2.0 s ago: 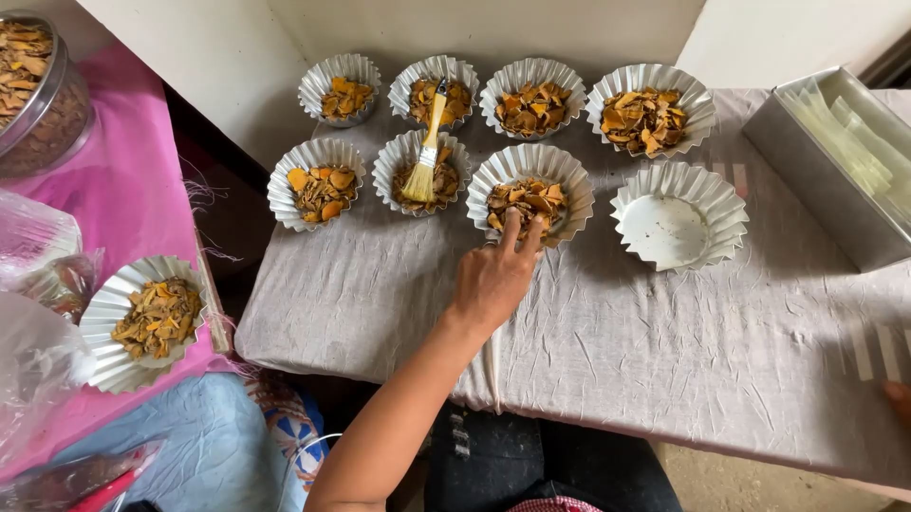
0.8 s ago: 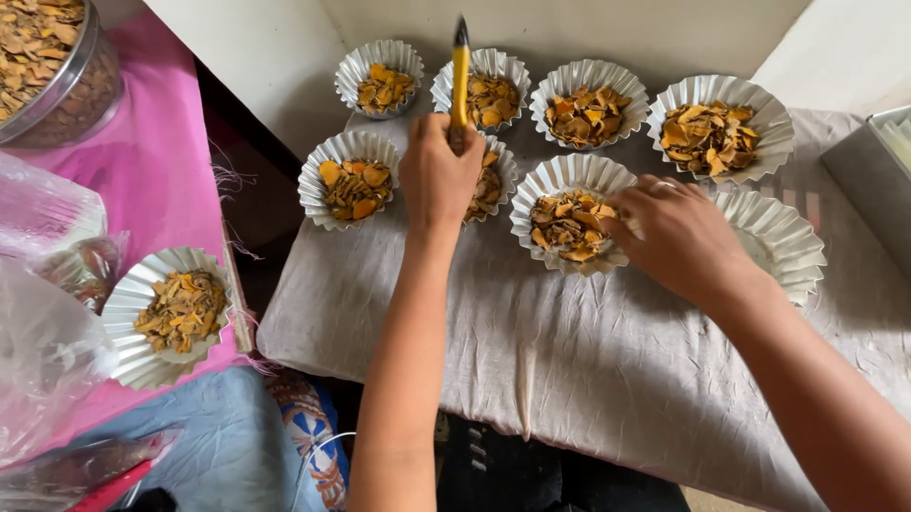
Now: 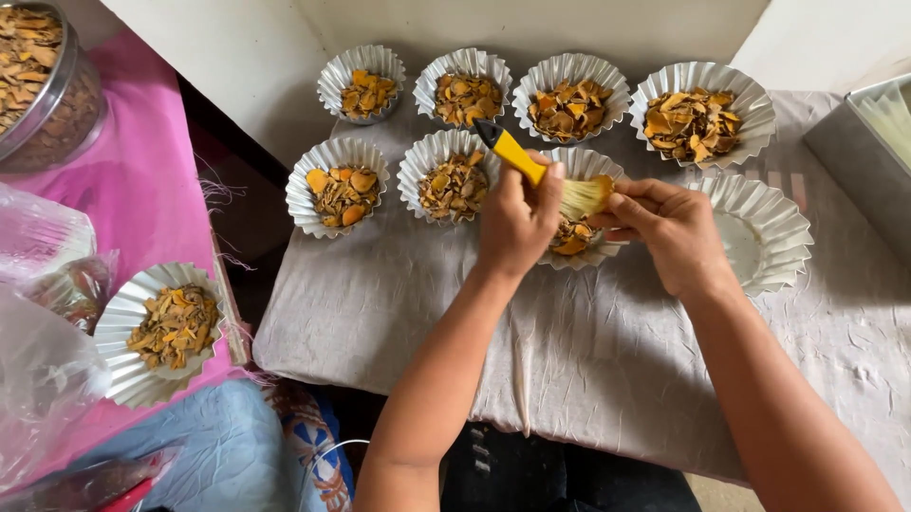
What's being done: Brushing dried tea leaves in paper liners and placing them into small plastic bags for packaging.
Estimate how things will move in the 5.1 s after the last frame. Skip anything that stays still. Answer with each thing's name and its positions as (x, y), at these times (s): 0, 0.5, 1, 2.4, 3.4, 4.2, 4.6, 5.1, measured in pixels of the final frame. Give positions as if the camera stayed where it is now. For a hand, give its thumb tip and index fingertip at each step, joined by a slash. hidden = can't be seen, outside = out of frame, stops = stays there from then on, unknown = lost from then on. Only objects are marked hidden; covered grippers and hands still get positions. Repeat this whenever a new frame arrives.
yellow-handled brush: (541, 174) (497, 159) (506, 164) (496, 159) (493, 159) (521, 174) (496, 164) (492, 161)
round dried orange slice: (601, 188) (726, 206) (703, 226) stops
left hand: (560, 171)/(551, 168) (526, 162)/(514, 153) (532, 165)/(517, 160) (524, 164)/(518, 152) (519, 161)/(507, 153) (545, 182)/(543, 174) (522, 172)/(515, 162) (519, 168)/(508, 158)
right hand: (614, 199)/(612, 189) (751, 205)/(737, 197) (600, 196)/(603, 208) (588, 212)/(587, 194) (561, 235)/(559, 222) (582, 210)/(581, 191) (683, 202)/(703, 180) (569, 217)/(595, 240)

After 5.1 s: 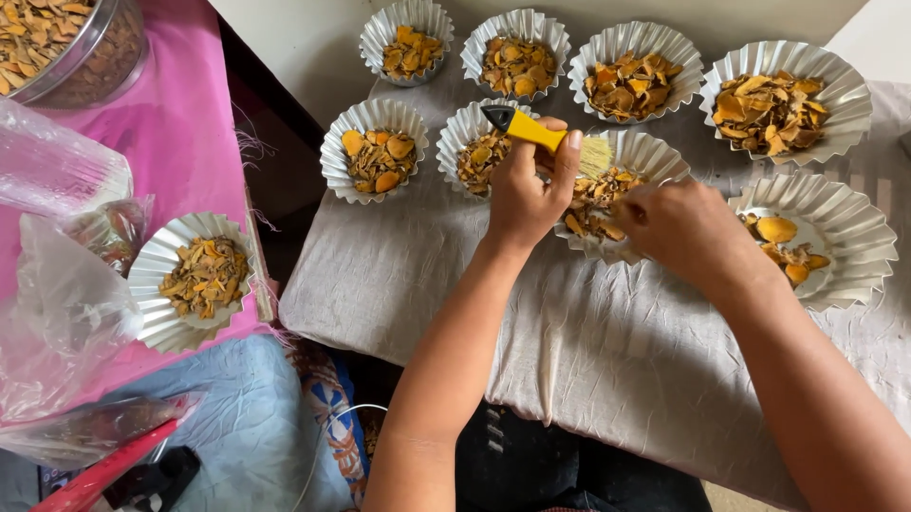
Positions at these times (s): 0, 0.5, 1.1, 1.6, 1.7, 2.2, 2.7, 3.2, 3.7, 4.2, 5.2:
yellow-handled brush: (548, 137) (545, 142) (547, 141) (555, 142) (547, 141) (540, 139) (561, 151) (543, 138) (530, 134) (551, 141) (538, 133)
left hand: (577, 147)/(565, 135) (574, 151)/(565, 142) (576, 150)/(565, 142) (578, 148)/(575, 142) (574, 149)/(565, 142) (569, 145)/(558, 136) (590, 159)/(584, 148) (571, 147)/(562, 138) (557, 136)/(545, 127) (578, 148)/(574, 141) (566, 134)/(553, 128)
right hand: (620, 205)/(645, 233) (732, 157)/(763, 201) (621, 205)/(637, 187) (650, 184)/(641, 180) (680, 177)/(670, 171) (622, 207)/(631, 182) (635, 189)/(630, 173) (764, 229)/(758, 211) (603, 216)/(594, 199) (656, 169)/(648, 155) (615, 237)/(617, 213)

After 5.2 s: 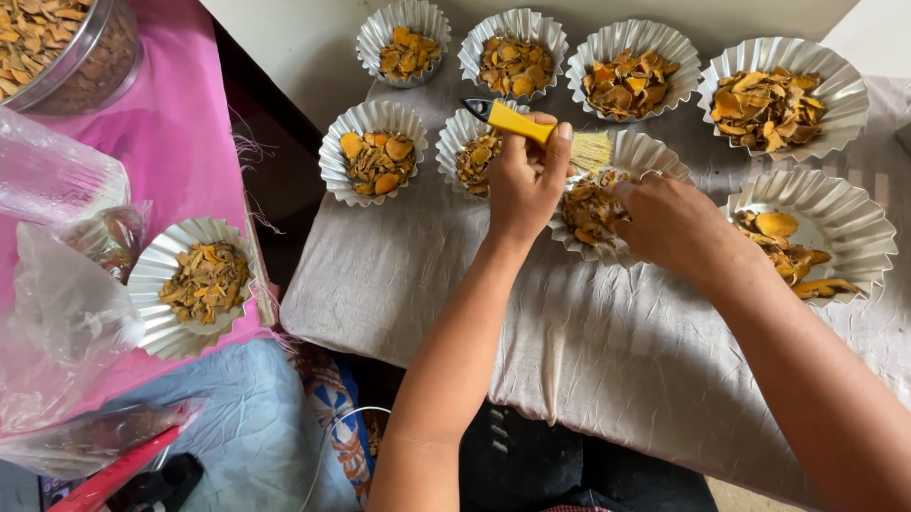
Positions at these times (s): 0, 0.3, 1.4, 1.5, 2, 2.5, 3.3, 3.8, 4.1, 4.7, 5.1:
left hand: (567, 132)/(554, 126) (568, 134)/(557, 127) (572, 143)/(562, 134) (568, 140)/(560, 131) (567, 134)/(553, 127) (566, 143)/(563, 136) (561, 137)/(552, 130) (561, 133)/(550, 127) (564, 134)/(552, 125) (564, 141)/(558, 134) (578, 147)/(568, 138)
right hand: (616, 235)/(618, 211) (622, 220)/(629, 220) (738, 208)/(770, 190) (693, 196)/(705, 179) (602, 209)/(599, 194) (650, 171)/(645, 156) (716, 184)/(732, 178) (590, 229)/(597, 195) (606, 215)/(601, 201) (667, 176)/(655, 163) (764, 221)/(761, 220)

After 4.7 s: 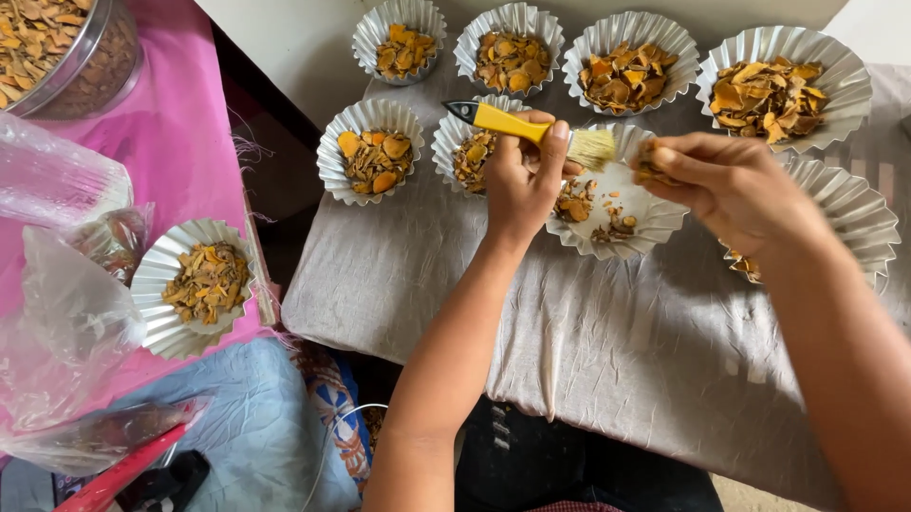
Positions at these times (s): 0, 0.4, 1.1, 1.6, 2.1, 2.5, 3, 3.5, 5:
yellow-handled brush: (530, 129) (546, 131) (536, 138) (530, 139) (531, 138) (536, 139) (540, 138) (550, 139) (547, 144)
left hand: (562, 133)/(556, 126) (577, 139)/(566, 130) (564, 133)/(548, 115) (557, 137)/(545, 116) (558, 135)/(550, 116) (567, 139)/(557, 121) (565, 136)/(564, 129) (575, 141)/(573, 137) (571, 140)/(559, 125)
right hand: (669, 168)/(656, 154) (770, 212)/(768, 210) (594, 212)/(607, 190) (610, 204)/(604, 165) (611, 239)/(610, 183) (629, 225)/(621, 201) (666, 166)/(654, 160) (681, 170)/(662, 168) (607, 210)/(608, 197)

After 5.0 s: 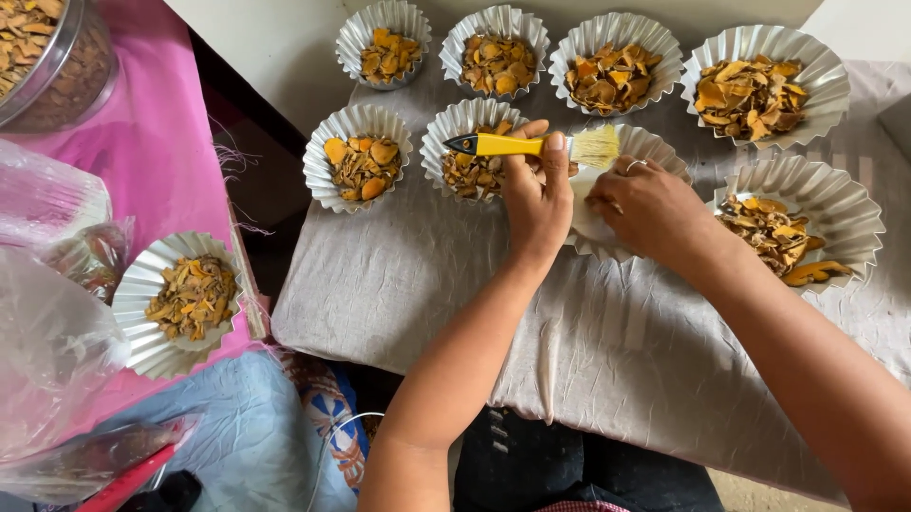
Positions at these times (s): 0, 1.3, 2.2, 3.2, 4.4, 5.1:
yellow-handled brush: (532, 145) (522, 139) (534, 143) (528, 142) (434, 120) (498, 145)
left hand: (556, 141)/(543, 126) (547, 139)/(546, 131) (557, 139)/(548, 127) (554, 139)/(547, 130) (443, 114)/(438, 91) (630, 218)/(612, 178)
right hand: (594, 209)/(594, 196) (758, 198)/(749, 182) (627, 179)/(622, 175) (601, 203)/(604, 194) (742, 247)/(736, 208) (731, 283)/(723, 239)

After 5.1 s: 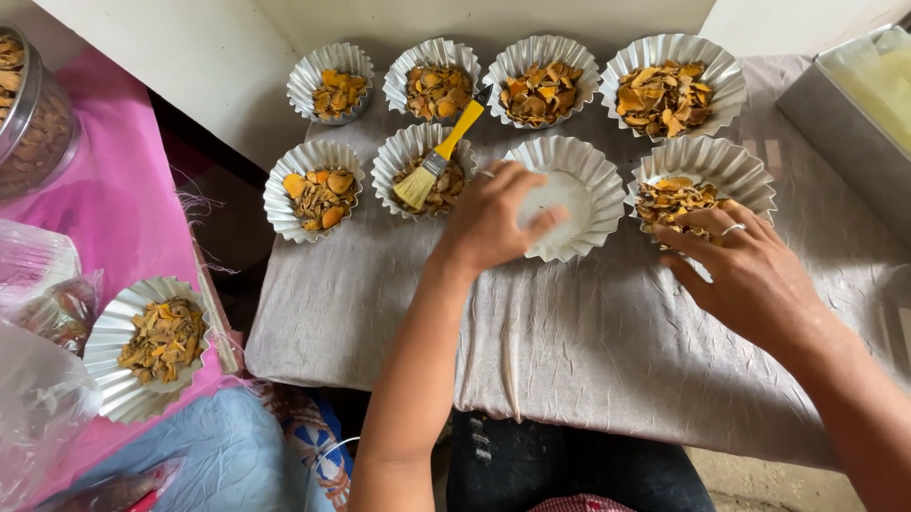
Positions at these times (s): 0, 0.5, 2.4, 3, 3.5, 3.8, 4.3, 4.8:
fluted metal tin: (564, 198) (553, 221) hidden hidden outside outside outside hidden
fluted metal tin: hidden outside (667, 388) (560, 241) (542, 201) stops
small clear plastic bag: hidden hidden hidden hidden hidden hidden outside (694, 181)
left hand: (564, 218)/(548, 184) (556, 274)/(567, 275) (635, 456)/(625, 449) (517, 291)/(512, 294) (512, 262)/(516, 238) (535, 268)/(546, 242) (662, 244)/(654, 219) (663, 208)/(647, 155)
right hand: (667, 267)/(655, 228) (750, 282)/(765, 220) unknown

